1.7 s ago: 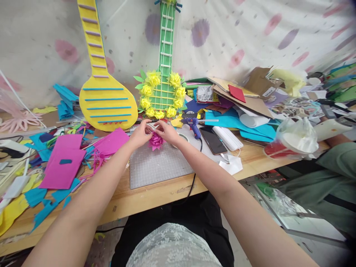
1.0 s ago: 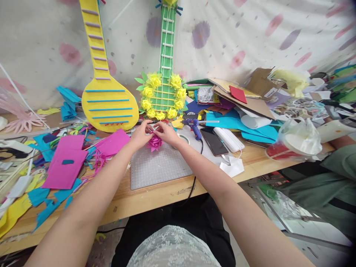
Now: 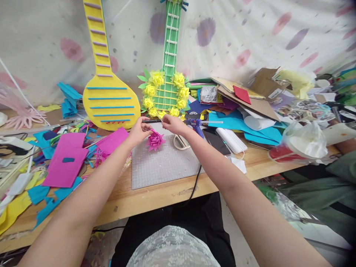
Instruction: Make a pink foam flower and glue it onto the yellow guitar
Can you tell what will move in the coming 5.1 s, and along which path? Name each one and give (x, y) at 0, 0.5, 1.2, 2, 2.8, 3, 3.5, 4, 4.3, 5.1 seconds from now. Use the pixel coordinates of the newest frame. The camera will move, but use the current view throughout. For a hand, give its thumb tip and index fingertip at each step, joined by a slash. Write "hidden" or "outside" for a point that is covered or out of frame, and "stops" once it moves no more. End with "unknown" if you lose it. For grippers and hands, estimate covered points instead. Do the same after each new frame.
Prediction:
thin pale stick: (155, 123) (155, 128) (155, 131) (156, 130) (156, 130) (156, 130) (154, 130) (154, 124) (154, 127) (156, 131)
left hand: (154, 132)/(149, 121) (155, 132)/(151, 118) (153, 132)/(153, 120) (153, 130)/(148, 119) (151, 128)/(152, 123) (151, 129)/(152, 123) (152, 130)/(152, 122) (150, 125)/(152, 118) (151, 129)/(156, 122) (151, 132)/(154, 124)
right hand: (162, 124)/(161, 125) (160, 128)/(158, 129) (160, 133)/(154, 131) (158, 130)/(157, 131) (157, 130)/(156, 130) (157, 130)/(156, 130) (156, 130)/(154, 130) (156, 128)/(155, 129) (156, 129)/(155, 130) (158, 128)/(158, 129)

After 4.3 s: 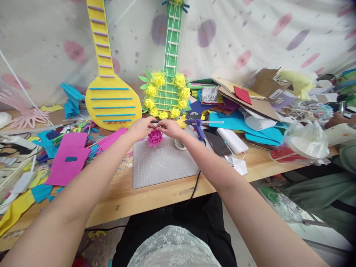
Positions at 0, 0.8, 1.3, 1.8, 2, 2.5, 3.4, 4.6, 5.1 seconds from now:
right hand: (157, 128)/(156, 129) (160, 128)/(159, 128) (161, 130)/(160, 132) (162, 129)/(162, 130) (163, 128)/(162, 130) (161, 130)/(163, 132) (158, 131)/(162, 133) (158, 130)/(164, 130) (157, 130)/(164, 130)

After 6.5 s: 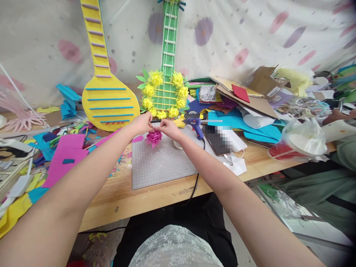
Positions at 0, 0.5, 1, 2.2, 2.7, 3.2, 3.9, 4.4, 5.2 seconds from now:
left hand: (153, 131)/(152, 123) (151, 132)/(154, 124) (152, 134)/(152, 125) (151, 132)/(151, 124) (147, 132)/(148, 125) (148, 131)/(146, 124) (143, 138)/(140, 132) (145, 134)/(142, 129) (156, 134)/(150, 127)
right hand: (154, 127)/(162, 128) (157, 129)/(162, 130) (157, 130)/(164, 131) (155, 132)/(154, 130) (153, 132)/(153, 132) (155, 132)/(154, 130) (163, 138)/(160, 134) (162, 135)/(159, 128) (167, 131)/(165, 126)

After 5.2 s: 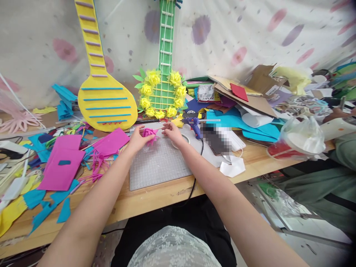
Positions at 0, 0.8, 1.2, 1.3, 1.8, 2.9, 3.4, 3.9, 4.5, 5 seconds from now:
pink foam flower: (149, 136) (110, 124) (94, 124) (90, 123) (73, 112) (87, 116) (117, 120) (135, 126) (136, 125) (141, 125)
yellow foam guitar: (103, 85) (103, 85) (103, 85) (102, 85) (103, 82) (132, 154) (145, 153) stops
blue hot glue gun: (193, 123) (193, 123) (193, 123) (193, 123) (193, 123) (193, 123) (193, 123) (192, 123) (201, 105) (170, 112)
left hand: (153, 134)/(147, 127) (106, 118)/(116, 114) (93, 119)/(101, 113) (87, 117)/(95, 111) (67, 105)/(80, 99) (73, 103)/(90, 106) (103, 109)/(120, 111) (131, 120)/(135, 117) (125, 118)/(140, 118) (138, 121)/(146, 118)
right hand: (165, 131)/(163, 126) (146, 120)/(145, 121) (135, 114)/(134, 114) (135, 114)/(134, 115) (139, 114)/(138, 116) (168, 139)/(173, 141) (181, 136)/(185, 140) (186, 130)/(192, 126) (196, 105)/(198, 110) (167, 117)/(169, 122)

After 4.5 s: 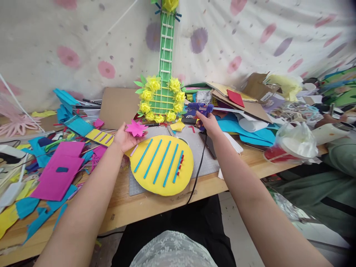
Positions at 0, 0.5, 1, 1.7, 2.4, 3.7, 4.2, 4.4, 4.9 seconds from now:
blue hot glue gun: (200, 111) (171, 117) (163, 120) (162, 122) (164, 120) stops
left hand: (126, 122)/(141, 122) (139, 125)/(146, 123) (140, 124)/(149, 124) (138, 122)/(149, 125) (140, 124)/(148, 125) (139, 123)/(149, 125) stops
right hand: (195, 110)/(197, 115) (167, 122)/(169, 127) (159, 125)/(166, 131) (159, 127)/(166, 132) (159, 125)/(168, 130) (158, 126)/(163, 127) stops

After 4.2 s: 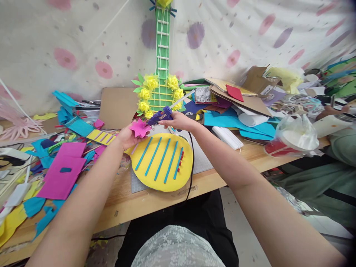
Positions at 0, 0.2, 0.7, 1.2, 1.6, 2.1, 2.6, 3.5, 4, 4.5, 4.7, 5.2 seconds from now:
pink foam flower: (140, 129) (140, 129) (139, 129) (139, 129) (140, 130) (140, 128) (139, 129) (122, 124) (116, 121) (110, 121) (116, 123) (109, 123)
yellow foam guitar: (146, 155) (146, 155) (146, 155) (146, 155) (146, 155) (146, 155) (146, 155) (146, 155) (146, 155) (146, 156) (152, 156) (158, 159)
blue hot glue gun: (161, 117) (160, 117) (161, 116) (157, 116) (158, 117) (158, 116) (163, 116) (193, 122) stops
left hand: (138, 121)/(148, 122) (138, 121)/(148, 122) (137, 121)/(146, 122) (136, 121)/(147, 124) (139, 122)/(149, 124) (140, 122)/(148, 123) (138, 124)/(147, 124) (124, 122)/(131, 117) (116, 118)/(127, 116) (110, 118)/(120, 116) (110, 115)/(123, 117) (118, 125)/(108, 108)
right hand: (159, 123)/(162, 124) (158, 122)/(163, 125) (158, 123)/(162, 124) (155, 124)/(162, 125) (155, 123)/(159, 124) (155, 122)/(157, 122) (160, 123)/(160, 121) (191, 126)/(196, 126) (179, 135)/(180, 136) (162, 134)/(159, 136) (167, 133)/(164, 135) (155, 122)/(154, 120)

